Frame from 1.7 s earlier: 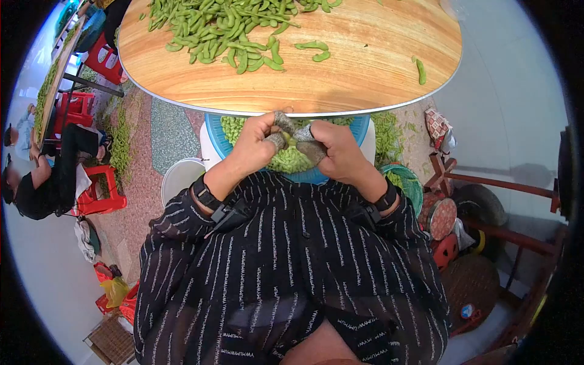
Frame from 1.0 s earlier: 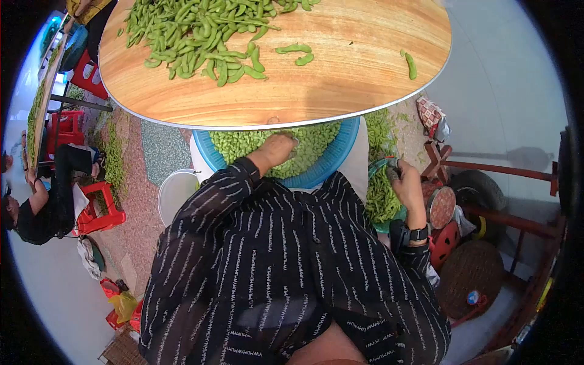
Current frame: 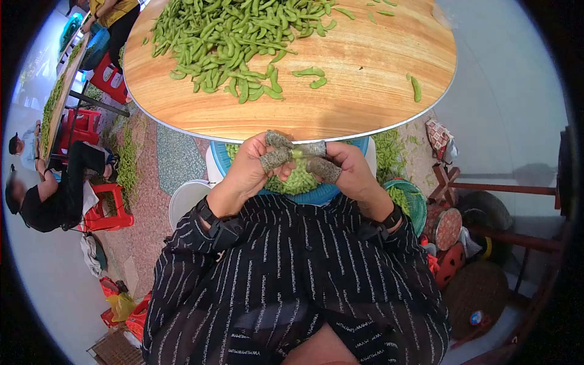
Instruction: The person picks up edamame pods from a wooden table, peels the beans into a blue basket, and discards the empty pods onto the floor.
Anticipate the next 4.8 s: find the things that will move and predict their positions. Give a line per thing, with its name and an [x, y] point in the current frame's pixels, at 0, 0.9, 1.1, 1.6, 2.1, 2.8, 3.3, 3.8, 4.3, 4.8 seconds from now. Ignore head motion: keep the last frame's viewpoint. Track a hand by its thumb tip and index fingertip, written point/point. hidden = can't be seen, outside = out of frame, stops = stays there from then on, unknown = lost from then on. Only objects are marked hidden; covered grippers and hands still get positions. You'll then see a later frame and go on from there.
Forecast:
green edamame pod: [297, 153] [302, 149] [303, 147] [304, 146] [291, 143] [302, 138] [303, 158] [373, 163] hidden hidden
left hand: [288, 151]/[290, 142] [295, 150]/[298, 140] [286, 156]/[292, 137] [300, 153]/[294, 147] [284, 138]/[291, 140] [295, 142]/[296, 135] [294, 167]/[295, 158] [273, 163]/[278, 154] [284, 135]/[279, 128] [270, 141]/[269, 132]
right hand: [311, 164]/[305, 162] [307, 157]/[304, 151] [308, 155]/[305, 147] [307, 157]/[303, 151] [309, 153]/[304, 148] [305, 151]/[302, 146] [317, 167]/[316, 160] [372, 169]/[375, 165] [398, 197]/[401, 191] [338, 175]/[335, 170]

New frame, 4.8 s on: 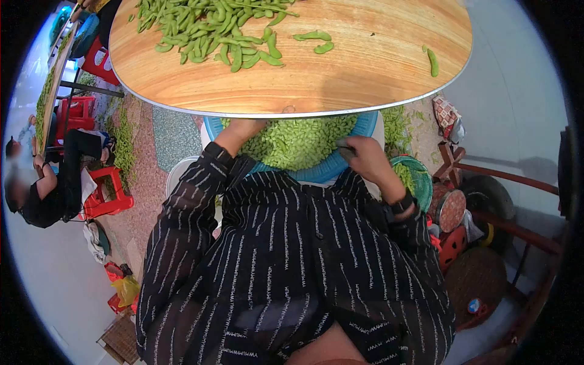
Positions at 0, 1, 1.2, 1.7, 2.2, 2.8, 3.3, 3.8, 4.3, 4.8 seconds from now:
green edamame pod: hidden hidden hidden hidden hidden [303, 139] [310, 130] [298, 133] [302, 118] [301, 121]
left hand: [269, 113]/[268, 103] [268, 130]/[266, 129] [269, 129]/[268, 127] [210, 144]/[210, 138] [213, 156]/[212, 144] [296, 149]/[299, 146] [299, 134]/[302, 129] [300, 138]/[297, 116] [289, 132]/[287, 113] unknown
right hand: [345, 152]/[342, 146] [325, 146]/[321, 139] [331, 149]/[325, 143] [340, 145]/[328, 137] [328, 143]/[322, 135] [305, 146]/[297, 142] [312, 142]/[306, 139] [317, 151]/[317, 141] [316, 126]/[310, 136] [316, 127]/[310, 134]

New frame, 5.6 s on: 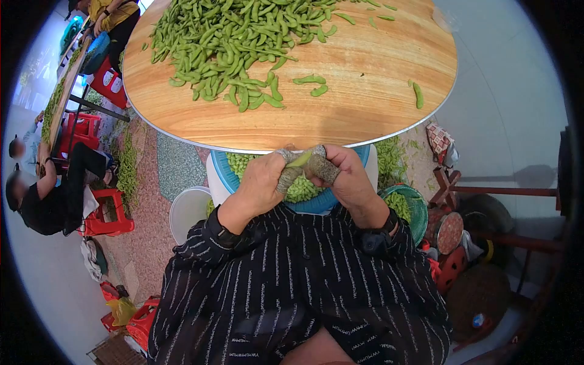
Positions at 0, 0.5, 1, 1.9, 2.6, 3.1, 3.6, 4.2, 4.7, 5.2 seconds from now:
green edamame pod: [300, 160] [297, 158] [299, 158] [295, 172] [290, 168] hidden hidden hidden hidden hidden
bunch of green edamame pods: hidden hidden hidden hidden hidden hidden [264, 20] [236, 60] [284, 37] [264, 55]
left hand: [293, 172]/[296, 153] [281, 152]/[300, 156] [286, 175]/[289, 152] [282, 161]/[290, 179] [289, 168]/[292, 170] [287, 199]/[292, 185] [290, 19]/outside [257, 97]/[252, 52] [284, 37]/[294, 33] [255, 41]/[267, 38]
right hand: [311, 163]/[307, 169] [308, 166]/[301, 161] [307, 168]/[302, 166] [303, 183]/[305, 171] [306, 181]/[310, 176] [400, 185]/[404, 180] [378, 174]/[379, 169] stops

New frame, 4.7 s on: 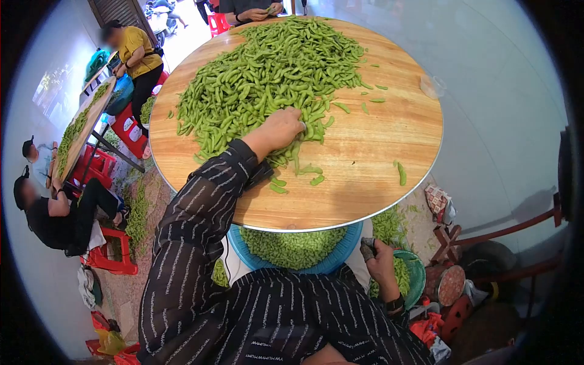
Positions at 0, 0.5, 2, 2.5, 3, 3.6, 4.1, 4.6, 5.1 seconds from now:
green edamame pod: hidden hidden [319, 200] [312, 210] [316, 212] [273, 233] [256, 213] [280, 209] [282, 212]
bunch of green edamame pods: [290, 132] [274, 148] hidden hidden hidden hidden hidden hidden hidden
left hand: [290, 132]/[298, 128] [267, 136]/[276, 133] [316, 210]/[319, 188] [162, 321]/[137, 313] [126, 347]/[124, 345] [258, 243]/[256, 239] [255, 229]/[251, 217] [273, 223]/[268, 215] [281, 228]/[275, 216]
right hand: [365, 248]/[364, 243] [363, 246]/[363, 241] [335, 206]/[326, 197] [323, 212]/[316, 205] [328, 214]/[320, 208] [284, 229]/[282, 228] [271, 221]/[266, 222] [286, 221]/[281, 223] [286, 221]/[281, 219]

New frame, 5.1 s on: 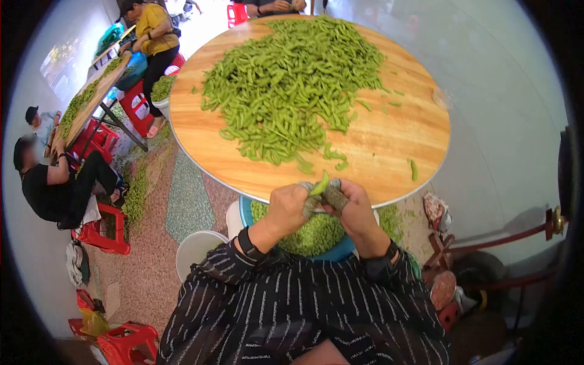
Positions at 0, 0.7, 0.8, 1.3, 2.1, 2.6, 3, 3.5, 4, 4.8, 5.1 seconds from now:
green edamame pod: [320, 185] [325, 192] [327, 192] [325, 204] [324, 208] [331, 218] stops
left hand: [315, 201]/[312, 189] [309, 186]/[317, 201] [316, 193]/[317, 200] [329, 214]/[328, 209] [320, 218]/[325, 211] [321, 220]/[327, 215] [323, 221]/[321, 210] [323, 227]/[327, 209] [321, 224]/[325, 210] [322, 224]/[327, 229] [324, 225]/[324, 230]
right hand: [325, 193]/[320, 191] [328, 201]/[325, 200] [330, 202]/[327, 200] [329, 220]/[328, 216] [330, 218]/[329, 214] [344, 215]/[337, 211] [333, 221]/[329, 216] [330, 225]/[327, 223] stops

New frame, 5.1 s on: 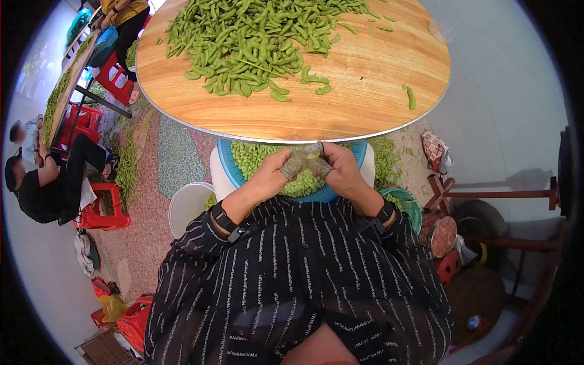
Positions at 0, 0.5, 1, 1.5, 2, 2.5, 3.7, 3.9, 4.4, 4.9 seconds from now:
left hand: [303, 160]/[305, 166] [298, 159]/[298, 152] [297, 166]/[299, 156] [305, 158]/[306, 164] [306, 155]/[312, 160] [305, 157]/[303, 172] [300, 167]/[302, 173] [302, 164]/[300, 168] [304, 173]/[307, 168] [289, 175]/[290, 168]
right hand: [313, 165]/[305, 156] [312, 161]/[306, 157] [316, 160]/[310, 157] [317, 159]/[313, 150] [318, 164]/[311, 154] [313, 164]/[308, 162] [316, 159]/[312, 163] [315, 165]/[311, 166] [313, 170]/[310, 161] [313, 172]/[307, 166]

